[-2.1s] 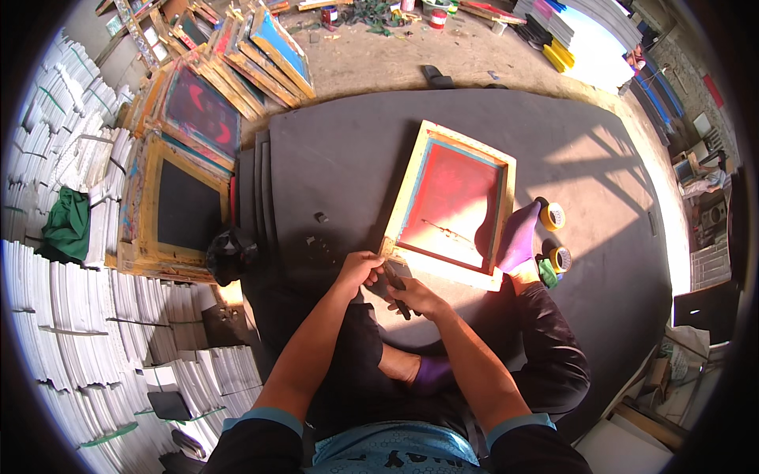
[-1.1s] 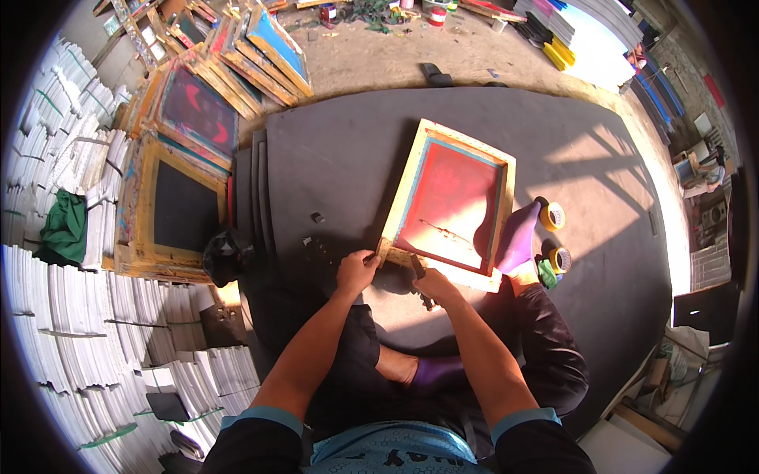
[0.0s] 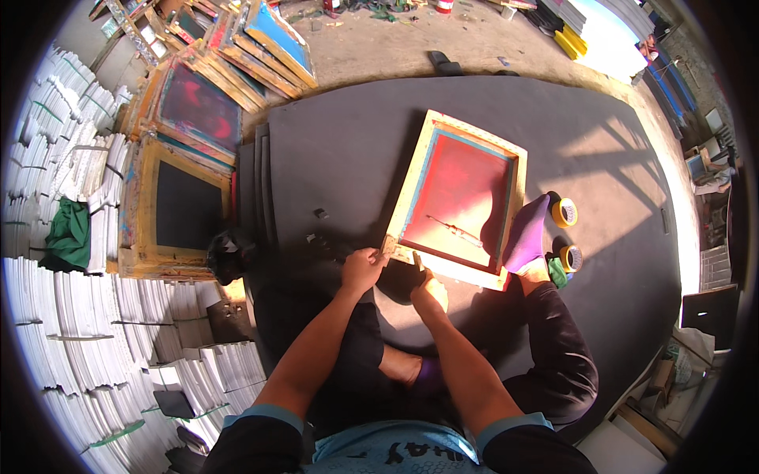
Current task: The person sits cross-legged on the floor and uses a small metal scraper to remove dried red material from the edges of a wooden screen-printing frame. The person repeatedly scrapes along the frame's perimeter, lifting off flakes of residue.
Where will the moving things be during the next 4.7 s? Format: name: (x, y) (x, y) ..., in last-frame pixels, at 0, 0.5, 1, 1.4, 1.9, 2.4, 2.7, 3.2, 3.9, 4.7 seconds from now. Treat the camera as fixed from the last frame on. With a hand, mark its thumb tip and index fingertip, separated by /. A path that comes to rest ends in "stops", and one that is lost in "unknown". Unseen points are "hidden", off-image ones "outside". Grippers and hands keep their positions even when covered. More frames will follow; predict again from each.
metal pliers: (421, 270) (394, 279) (426, 281) (422, 275) (433, 273) (425, 278) (391, 281) (403, 288) (421, 272) (414, 269)
left hand: (385, 254)/(378, 252) (384, 255)/(385, 262) (351, 247)/(341, 247) (370, 251)/(359, 252) (388, 260)/(378, 257) (384, 258)/(373, 261) (384, 254)/(383, 263) (360, 240)/(355, 250) (383, 255)/(382, 255) (385, 256)/(381, 259)
right hand: (419, 285)/(425, 272) (390, 290)/(395, 280) (418, 284)/(425, 289) (417, 281)/(426, 281) (424, 280)/(432, 276) (416, 287)/(423, 281) (387, 288)/(393, 285) (397, 278)/(399, 285) (410, 268)/(417, 279) (410, 274)/(417, 275)

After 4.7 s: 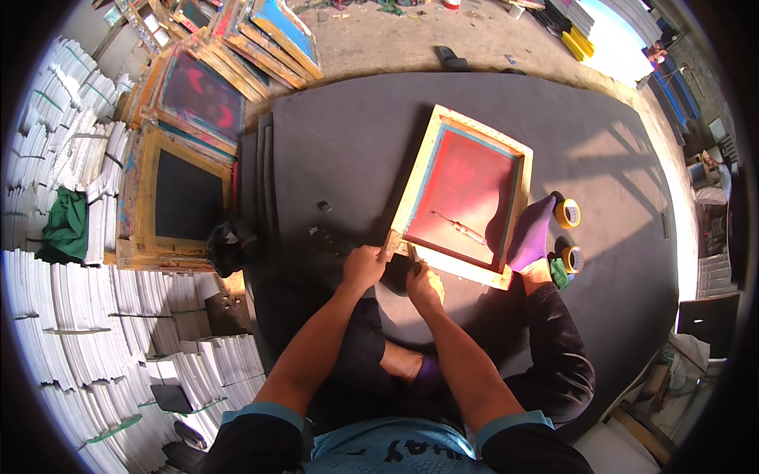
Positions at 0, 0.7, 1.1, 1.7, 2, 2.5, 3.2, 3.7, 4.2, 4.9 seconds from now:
metal pliers: (416, 264) (389, 281) (415, 276) (418, 266) (416, 267) (414, 267) (410, 276) (416, 263) (416, 259) (413, 266)
left hand: (388, 250)/(384, 254) (364, 235)/(364, 243) (355, 236)/(346, 232) (388, 254)/(387, 242) (389, 257)/(388, 245) (389, 258)/(387, 245) stops
right hand: (412, 270)/(419, 271) (380, 277)/(388, 284) (406, 273)/(415, 282) (410, 270)/(424, 275) (411, 274)/(422, 273) (409, 275)/(419, 274) (404, 272)/(406, 280) (412, 268)/(425, 268) (415, 268)/(424, 266) (408, 270)/(417, 270)

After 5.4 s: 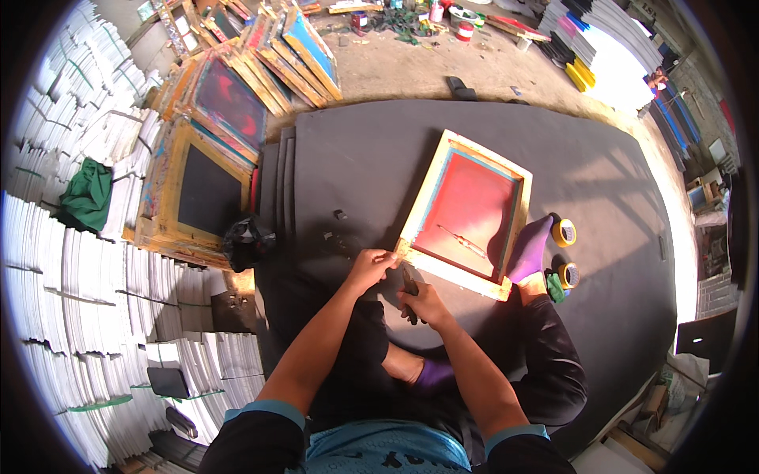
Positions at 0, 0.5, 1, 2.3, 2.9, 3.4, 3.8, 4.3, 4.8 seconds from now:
metal pliers: (409, 292) (382, 282) (422, 282) (410, 277) (409, 286) (395, 287) (416, 280) (416, 272) (412, 274)
left hand: (396, 256)/(396, 258) (369, 240)/(373, 249) (362, 237)/(352, 235) (392, 270)/(388, 255) (392, 257)/(390, 254) (376, 247)/(375, 253) (380, 251)/(374, 252) (393, 262)/(390, 259) (392, 263)/(388, 263)
right hand: (400, 292)/(400, 294) (373, 283)/(369, 275) (416, 287)/(425, 290) (405, 283)/(412, 276) (401, 286)/(404, 292) (389, 280)/(389, 285) (408, 275)/(413, 289) (409, 273)/(413, 284) (406, 278)/(413, 279)

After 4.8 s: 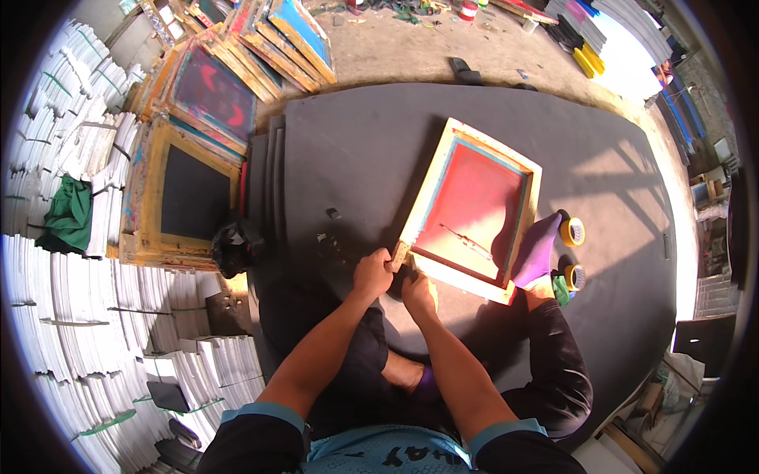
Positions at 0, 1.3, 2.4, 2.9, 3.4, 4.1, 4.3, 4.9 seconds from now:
metal pliers: (414, 273) (426, 296) (436, 301) (450, 311) (460, 300) (472, 298) (471, 294) (468, 291)
left hand: (392, 261)/(388, 261) (380, 253)/(378, 240) (425, 281)/(431, 259) (433, 288)/(440, 264) (451, 286)/(448, 287) (465, 284)/(467, 295) stops
right hand: (407, 277)/(414, 277) (418, 306)/(433, 291) (421, 317)/(437, 304) (440, 315)/(443, 304) (455, 304)/(453, 296) (463, 302)/(467, 305) (464, 299)/(469, 303) (464, 296)/(470, 302)

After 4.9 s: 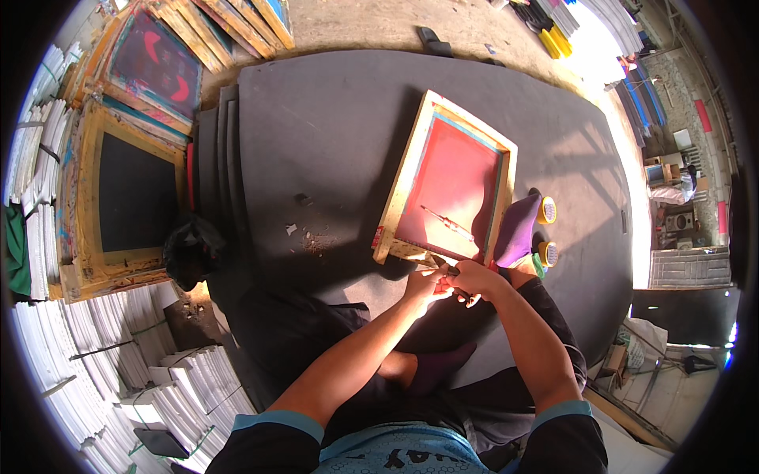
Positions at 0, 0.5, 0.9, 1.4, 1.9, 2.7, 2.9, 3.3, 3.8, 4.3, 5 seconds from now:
metal pliers: (451, 275) (450, 278) (448, 272) (440, 268) (436, 273) (432, 286) (429, 288) (430, 299) (424, 301) (409, 285) hidden
left hand: (447, 264)/(450, 274) (445, 266)/(448, 275) (444, 260)/(447, 273) (446, 262)/(443, 276) (439, 268)/(434, 280) (425, 265)/(425, 274) (415, 264)/(415, 267) (410, 269)/(409, 274) (396, 267)/(393, 275) (311, 237)/(300, 233) (361, 247)/(353, 244)
right hand: (447, 281)/(453, 286) (450, 279)/(454, 282) (446, 281)/(451, 281) (438, 282)/(444, 280) (431, 283)/(438, 278) (424, 297)/(430, 284) (419, 303)/(423, 288) (416, 306)/(417, 294) (406, 306)/(403, 289) (396, 292)/(407, 276) (384, 254)/(386, 246)

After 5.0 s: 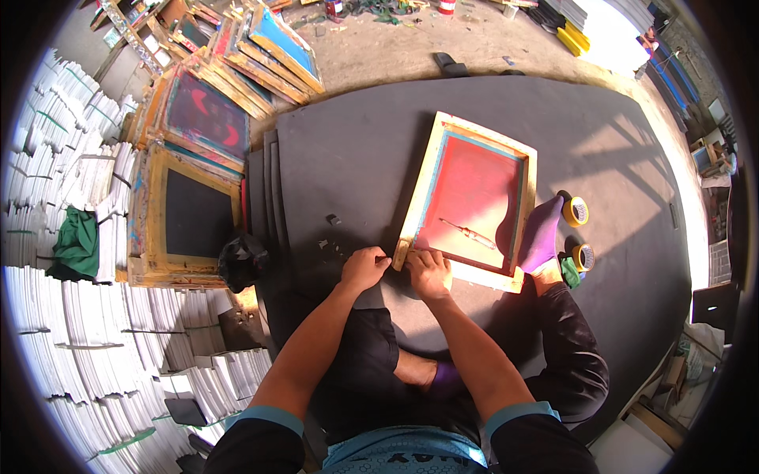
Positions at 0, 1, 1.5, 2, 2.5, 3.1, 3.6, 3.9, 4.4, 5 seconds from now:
wooden screen-printing frame with red mesh: (472, 199) (471, 200) (471, 200) (474, 203) (474, 201) (470, 201) (473, 212) (471, 214) (469, 218) (473, 221)
small screwdriver-like scraper: (467, 232) (467, 232) (467, 232) (467, 232) (467, 232) (467, 232) (467, 232) (467, 232) (458, 245) (533, 276)
left hand: (388, 260)/(382, 258) (352, 240)/(347, 240) (382, 258)/(379, 245) (393, 276)/(386, 242) (394, 258)/(384, 239) (396, 254)/(388, 241) (393, 255)/(387, 244) (393, 259)/(388, 247) (389, 267)/(379, 250) (435, 268)/(430, 247)
right hand: (410, 266)/(412, 259) (387, 269)/(385, 267) (407, 276)/(412, 268) (474, 297)/(501, 278) (494, 287)/(517, 276) (466, 279)/(476, 263) (469, 289)/(478, 280) (457, 291)/(473, 282) (449, 255)/(461, 244) (522, 288)/(526, 278)

